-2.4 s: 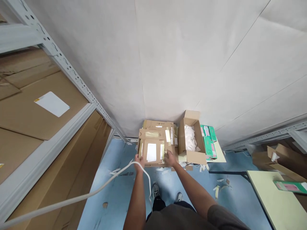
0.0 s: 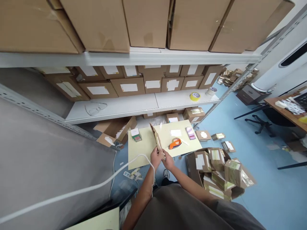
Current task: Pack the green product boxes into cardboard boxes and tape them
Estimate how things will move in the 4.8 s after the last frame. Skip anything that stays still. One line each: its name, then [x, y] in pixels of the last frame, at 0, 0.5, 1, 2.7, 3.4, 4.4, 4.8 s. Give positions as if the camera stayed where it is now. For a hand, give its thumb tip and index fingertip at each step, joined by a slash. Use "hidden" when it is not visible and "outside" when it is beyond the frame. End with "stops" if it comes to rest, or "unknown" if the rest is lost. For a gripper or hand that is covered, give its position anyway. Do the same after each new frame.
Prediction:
small brown cardboard box with white label: [157, 141] [157, 150] [154, 146] [151, 149] [152, 151] [153, 149] [156, 147]
left hand: [161, 149]/[161, 148] [148, 145]/[142, 138] [144, 150]/[141, 151] [147, 155]/[145, 151] [145, 154]/[143, 150] [144, 152]/[142, 149] [149, 148]/[147, 146]
right hand: [160, 160]/[160, 150] [172, 156]/[169, 153] [164, 141]/[163, 137] [159, 151]/[157, 146] [160, 152]/[158, 143] [172, 147]/[173, 145] [175, 144]/[175, 141]

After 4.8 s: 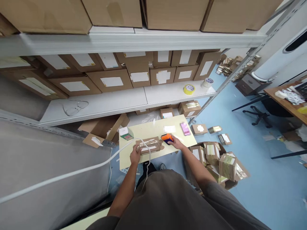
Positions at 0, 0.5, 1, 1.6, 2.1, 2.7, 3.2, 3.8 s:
orange and blue tape dispenser: [167, 138] [157, 144] [157, 145] [154, 143] [156, 143] stops
left hand: [140, 148]/[138, 146] [144, 146]/[143, 143] [143, 140]/[147, 144] unknown
right hand: [167, 142]/[168, 139] [156, 146]/[156, 144] [157, 146]/[157, 145] [153, 143]/[158, 144] [154, 143]/[159, 143] [154, 143]/[158, 143] [153, 143]/[158, 143] [157, 146]/[157, 140]

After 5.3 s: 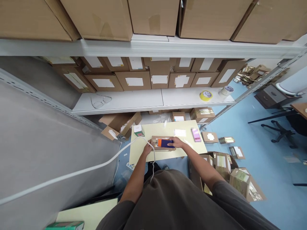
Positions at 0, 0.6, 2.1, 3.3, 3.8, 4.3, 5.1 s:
small brown cardboard box with white label: [162, 144] [162, 144] [164, 144] [161, 140] [160, 139] [160, 137] [158, 136]
orange and blue tape dispenser: [166, 143] [172, 143] [180, 144] [185, 145] stops
left hand: [154, 141]/[153, 141] [155, 141]/[153, 141] [152, 142]/[151, 140] [150, 137]/[149, 137] [153, 144]/[152, 139] [155, 146]/[150, 141] [156, 141]/[155, 146]
right hand: [167, 145]/[170, 145] [173, 145]/[176, 144] [180, 146]/[181, 145] [172, 137]/[172, 138] [168, 144]/[169, 139] [171, 147]/[171, 141] [168, 135]/[165, 134]

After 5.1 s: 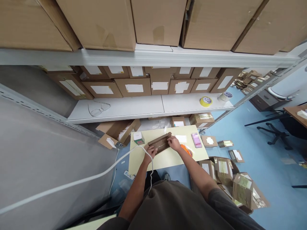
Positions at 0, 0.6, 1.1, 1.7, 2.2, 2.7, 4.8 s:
small brown cardboard box with white label: [160, 144] [159, 148] [159, 148] [147, 181] outside outside outside
left hand: [157, 149]/[156, 154] [156, 156]/[156, 154] [156, 159]/[156, 158] [150, 198]/[150, 195] outside outside outside
right hand: [169, 142]/[166, 141] [163, 141]/[162, 140] [164, 142]/[161, 136] [151, 171]/[144, 166] outside outside outside

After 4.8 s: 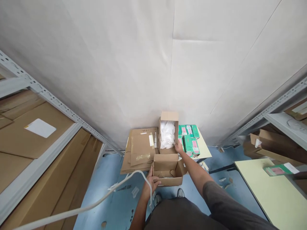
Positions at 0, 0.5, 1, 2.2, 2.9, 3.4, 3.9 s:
small brown cardboard box with white label: [168, 171] [169, 167] [171, 168] [171, 166] [170, 165] [171, 163] [192, 168]
handful of white packing paper: hidden hidden hidden hidden [172, 136] [174, 139] [190, 169]
left hand: [160, 184]/[161, 183] [164, 179]/[164, 179] [165, 180]/[166, 179] [164, 180]/[166, 179] [163, 176]/[164, 175] [164, 175]/[165, 174] [185, 181]/[185, 179]

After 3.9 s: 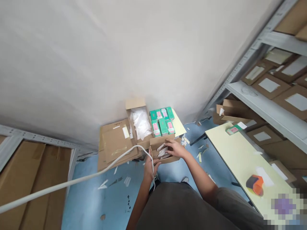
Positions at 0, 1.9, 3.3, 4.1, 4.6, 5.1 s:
small brown cardboard box with white label: [164, 149] [251, 143] [246, 145] [230, 140] [189, 141] [151, 155]
green product box: [236, 128] [236, 118] [247, 144] [232, 144] [190, 144] [150, 158]
handful of white packing paper: [163, 151] [246, 139] hidden hidden hidden hidden
left hand: [159, 162]/[160, 161] [232, 119]/[237, 115] [233, 145]/[236, 142] [218, 145]/[218, 146] [184, 151]/[185, 153] [144, 167]/[146, 168]
right hand: [167, 152]/[163, 145] [232, 120]/[234, 117] [255, 157]/[265, 155] [245, 150]/[247, 143] [209, 137]/[207, 130] [154, 138]/[151, 132]

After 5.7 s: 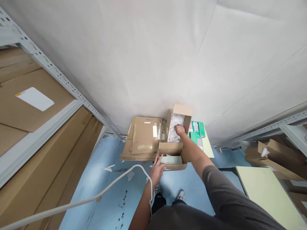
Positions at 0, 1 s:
small brown cardboard box with white label: [172, 157] [196, 163]
green product box: [171, 160] [194, 168]
handful of white packing paper: [177, 126] [200, 157]
left hand: [164, 167]/[167, 168] [190, 175]/[190, 174]
right hand: [177, 129]/[174, 128] [204, 169]/[200, 159]

